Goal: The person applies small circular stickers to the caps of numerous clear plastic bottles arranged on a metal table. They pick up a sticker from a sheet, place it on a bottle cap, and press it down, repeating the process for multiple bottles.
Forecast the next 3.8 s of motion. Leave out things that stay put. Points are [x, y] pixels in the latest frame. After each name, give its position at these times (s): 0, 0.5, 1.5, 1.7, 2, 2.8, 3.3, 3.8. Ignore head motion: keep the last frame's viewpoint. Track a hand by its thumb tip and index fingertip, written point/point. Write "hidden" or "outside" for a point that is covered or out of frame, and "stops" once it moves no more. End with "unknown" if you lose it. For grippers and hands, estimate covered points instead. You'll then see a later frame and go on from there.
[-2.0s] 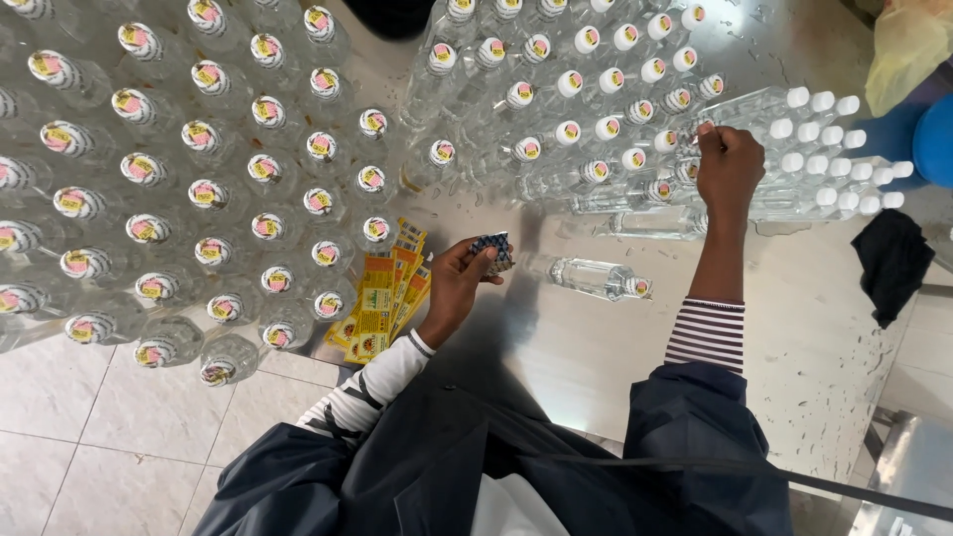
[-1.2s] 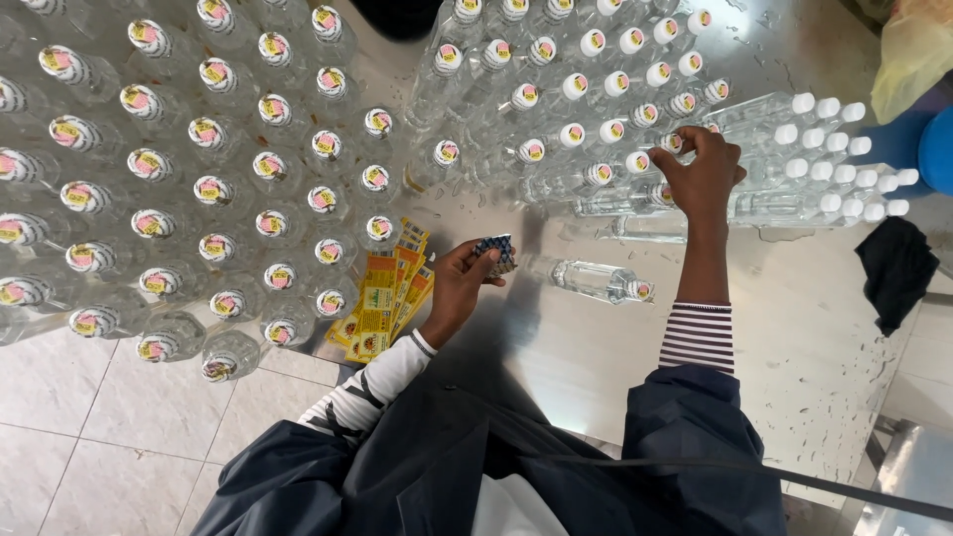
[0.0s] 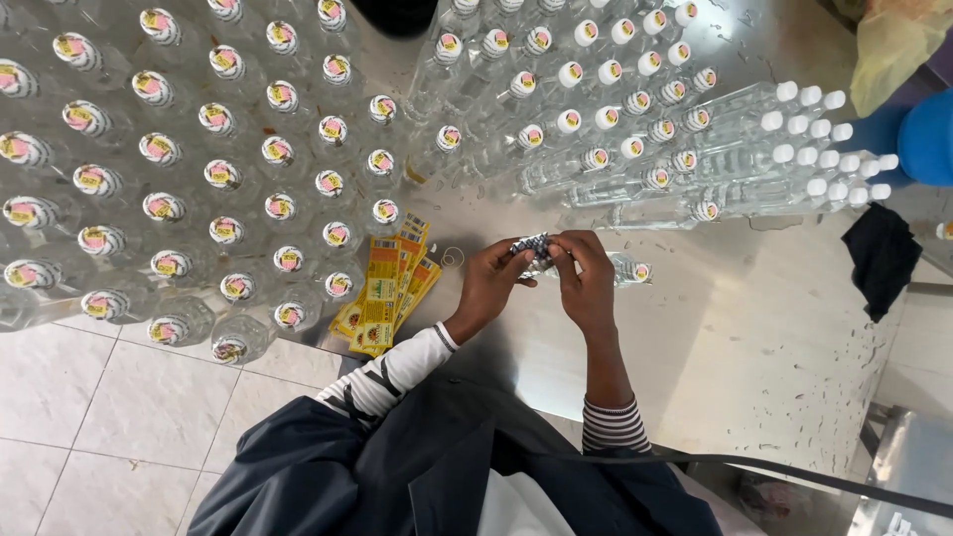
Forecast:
bundle of shiny black-and-white patterned cap seals: [532, 250] [532, 248] [512, 244] [511, 245] [511, 244] [515, 245] [519, 244] [527, 251]
left hand: [531, 253]/[534, 238] [531, 249]/[534, 236] [505, 245]/[509, 231] [505, 244]/[510, 233] [503, 245]/[508, 233] [509, 245]/[513, 235] [515, 244]/[520, 233] [525, 251]/[529, 238]
right hand: [557, 244]/[550, 243] [552, 248]/[563, 233] [678, 139]/[676, 148] [674, 138]/[674, 146] [680, 139]/[681, 146] [623, 154]/[647, 140] [632, 161]/[672, 134] [547, 244]/[546, 245]

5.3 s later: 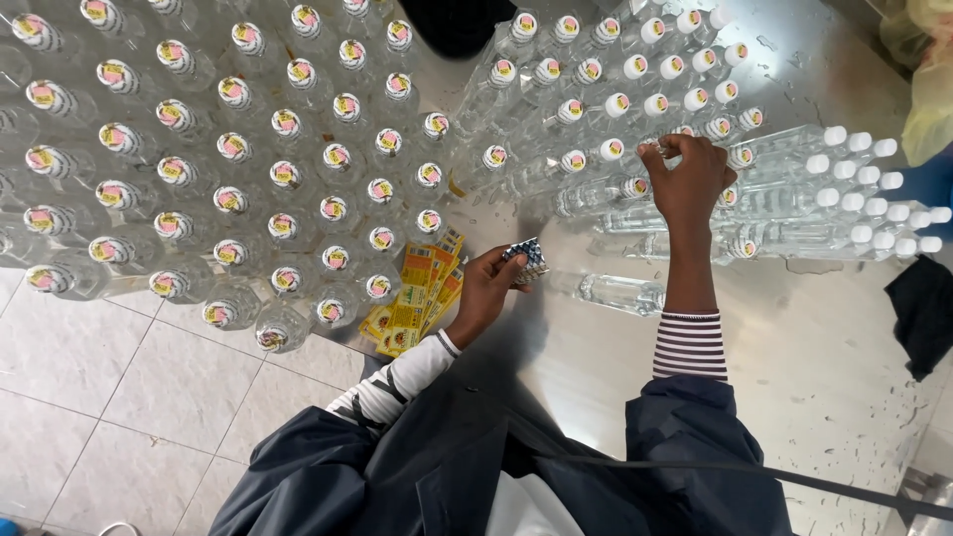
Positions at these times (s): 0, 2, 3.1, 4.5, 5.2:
bundle of shiny black-and-white patterned cap seals: [526, 258] [519, 243] [526, 257] [483, 269] [485, 254]
left hand: [521, 257]/[526, 247] [511, 257]/[516, 243] [517, 264]/[519, 247] [477, 270]/[478, 255] [480, 255]/[481, 240]
right hand: [646, 147]/[662, 144] [550, 221]/[557, 204] [543, 243]/[548, 239] [682, 133]/[685, 138] [643, 127]/[643, 138]

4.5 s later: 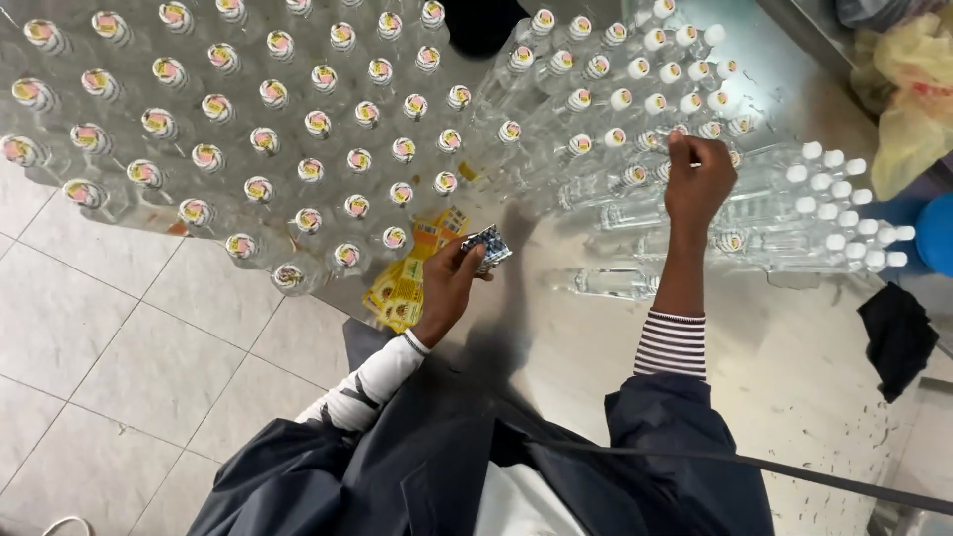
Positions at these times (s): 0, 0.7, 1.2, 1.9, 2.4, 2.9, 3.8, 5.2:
bundle of shiny black-and-white patterned cap seals: [487, 247] [490, 234] [486, 230] [490, 229] [499, 224] [552, 231] [540, 224] [558, 256]
left hand: [481, 247]/[483, 234] [485, 234]/[487, 221] [480, 230]/[487, 227] [484, 228]/[488, 230] [493, 225]/[498, 221] [547, 237]/[552, 212] [532, 229]/[537, 210] [543, 257]/[548, 233]
right hand: [678, 135]/[681, 140] [642, 132]/[641, 143] [631, 136]/[638, 151] [611, 130]/[630, 132] [622, 136]/[642, 139] [565, 216]/[576, 215] [569, 207]/[570, 213] [609, 235]/[613, 238]

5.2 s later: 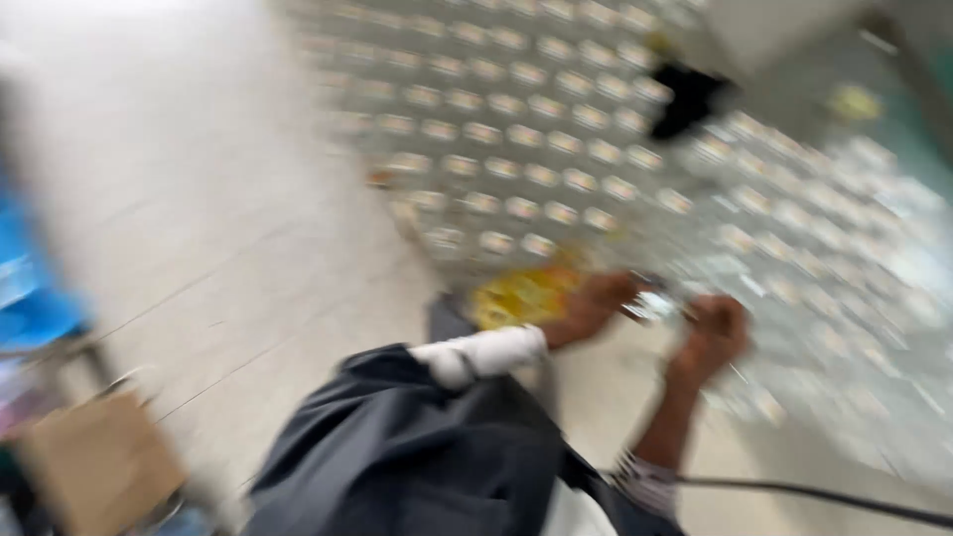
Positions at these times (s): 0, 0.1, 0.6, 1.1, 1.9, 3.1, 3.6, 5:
bundle of shiny black-and-white patterned cap seals: [649, 302] [623, 283] [613, 273] [612, 268] [614, 264] [609, 260] [608, 254] [633, 263]
left hand: [634, 298]/[645, 279] [614, 276]/[622, 270] [609, 267]/[615, 255] [610, 263]/[615, 251] [611, 260]/[617, 248] [611, 256]/[618, 245] [607, 250]/[614, 237] [635, 258]/[644, 247]
right hand: [709, 296]/[712, 300] [711, 278]/[714, 286] [837, 196]/[830, 206] [808, 196]/[812, 200] [778, 206]/[812, 196] [797, 186]/[788, 201] [783, 181]/[777, 192] [738, 228]/[746, 224]

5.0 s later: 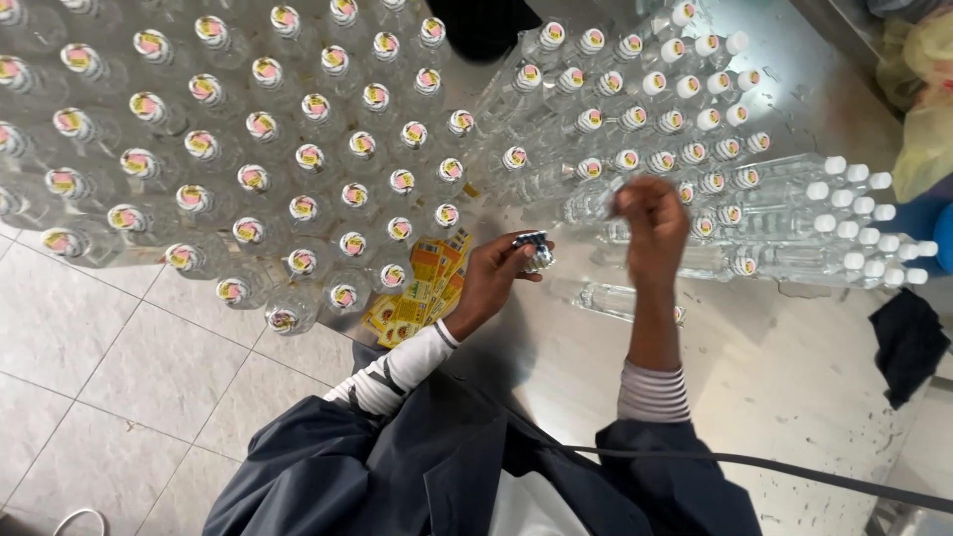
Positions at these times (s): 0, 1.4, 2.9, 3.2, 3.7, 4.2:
bundle of shiny black-and-white patterned cap seals: [533, 250] [516, 245] [540, 238] [529, 235] [527, 235] [551, 233]
left hand: [533, 246]/[540, 229] [517, 239]/[527, 234] [544, 235]/[548, 225] [533, 232]/[537, 223] [531, 230]/[535, 222] [553, 232]/[556, 217]
right hand: [623, 192]/[631, 183] [653, 87]/[665, 74] [721, 110]/[718, 128] [725, 80]/[721, 114] [677, 85]/[693, 85] [673, 133]/[684, 130]

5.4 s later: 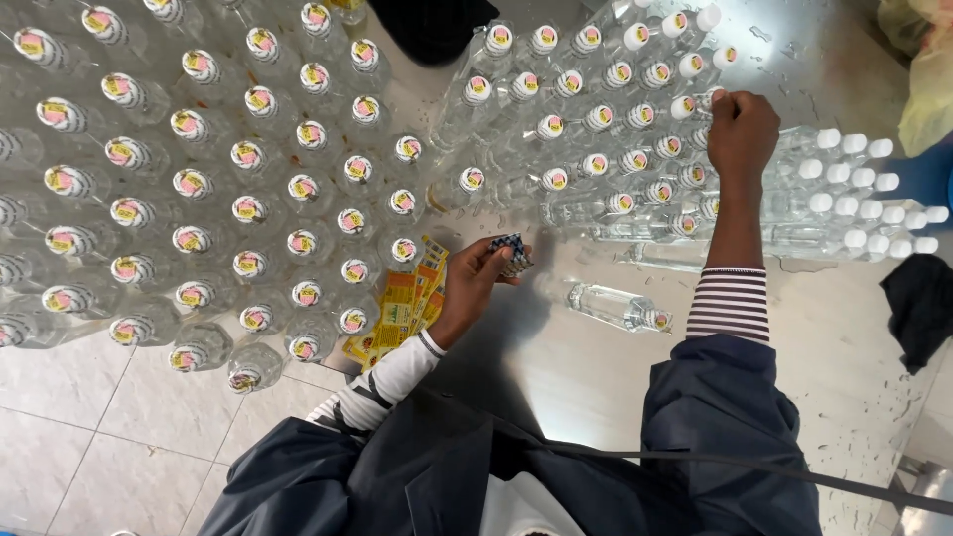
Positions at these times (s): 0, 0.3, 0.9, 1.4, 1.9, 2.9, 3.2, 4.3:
bundle of shiny black-and-white patterned cap seals: [511, 255] [508, 253] [503, 256] [507, 256] [536, 262] [502, 257] [506, 260] [510, 261]
left hand: [510, 251]/[520, 245] [507, 250]/[517, 244] [503, 251]/[512, 249] [508, 252]/[516, 246] [531, 261]/[539, 247] [501, 255]/[510, 249] [503, 254]/[515, 250] [511, 258]/[520, 251]
right hand: [722, 92]/[719, 120] [726, 88]/[727, 122] [715, 88]/[719, 127] [668, 104]/[697, 98] [543, 260]/[552, 250] [764, 87]/[751, 114] [756, 84]/[750, 119] [722, 100]/[743, 93]

